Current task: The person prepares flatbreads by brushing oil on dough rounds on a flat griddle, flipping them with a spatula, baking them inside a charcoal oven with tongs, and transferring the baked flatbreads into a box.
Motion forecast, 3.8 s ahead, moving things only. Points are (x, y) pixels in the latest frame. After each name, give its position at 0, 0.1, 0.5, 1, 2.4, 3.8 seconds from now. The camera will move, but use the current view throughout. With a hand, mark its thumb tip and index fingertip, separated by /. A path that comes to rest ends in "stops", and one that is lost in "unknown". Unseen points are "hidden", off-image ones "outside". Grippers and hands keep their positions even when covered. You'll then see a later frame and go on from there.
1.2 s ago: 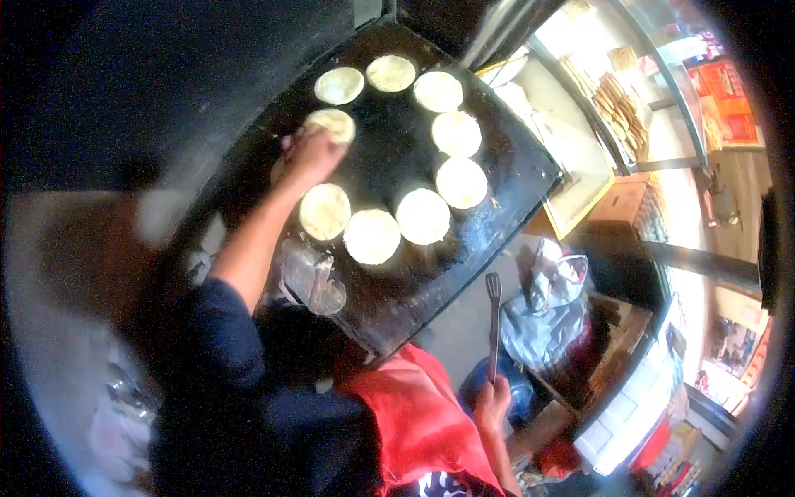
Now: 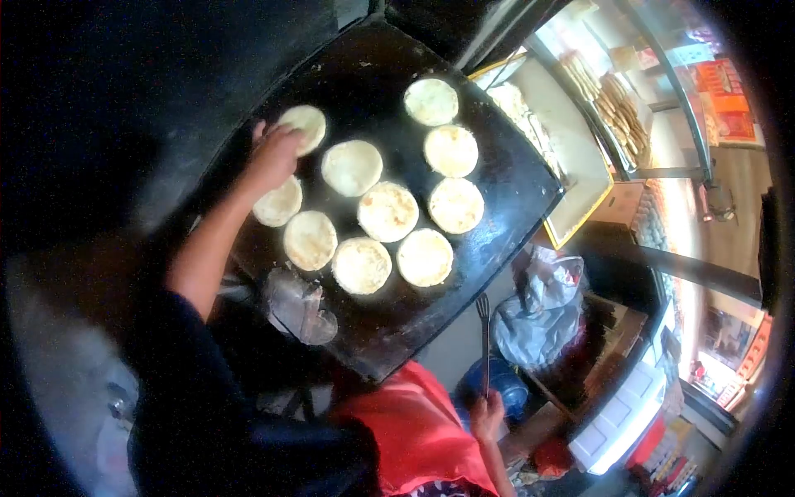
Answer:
slotted metal spatula: (484, 348) (483, 347) (496, 355) (490, 359) (468, 334) (628, 433)
round flatbread: (301, 129) (298, 141) (296, 144) (296, 144) (296, 144) hidden
round flatbread: (431, 102) (431, 102) (420, 98) (352, 118) (352, 118) hidden
round flatbread: (451, 150) (451, 150) (451, 150) (453, 150) (411, 137) hidden
round flatbread: (309, 240) (309, 240) (309, 240) hidden (320, 218) hidden
left hand: (290, 145)/(306, 133) (296, 150)/(312, 140) (389, 106)/(410, 97) (457, 180)/(455, 148) (345, 259)/(313, 215) (613, 440)/(607, 439)
right hand: (482, 398)/(482, 395) (482, 396)/(483, 393) (485, 404)/(486, 401) (481, 408)/(481, 404) (486, 382)/(487, 368) (509, 466)/(507, 464)

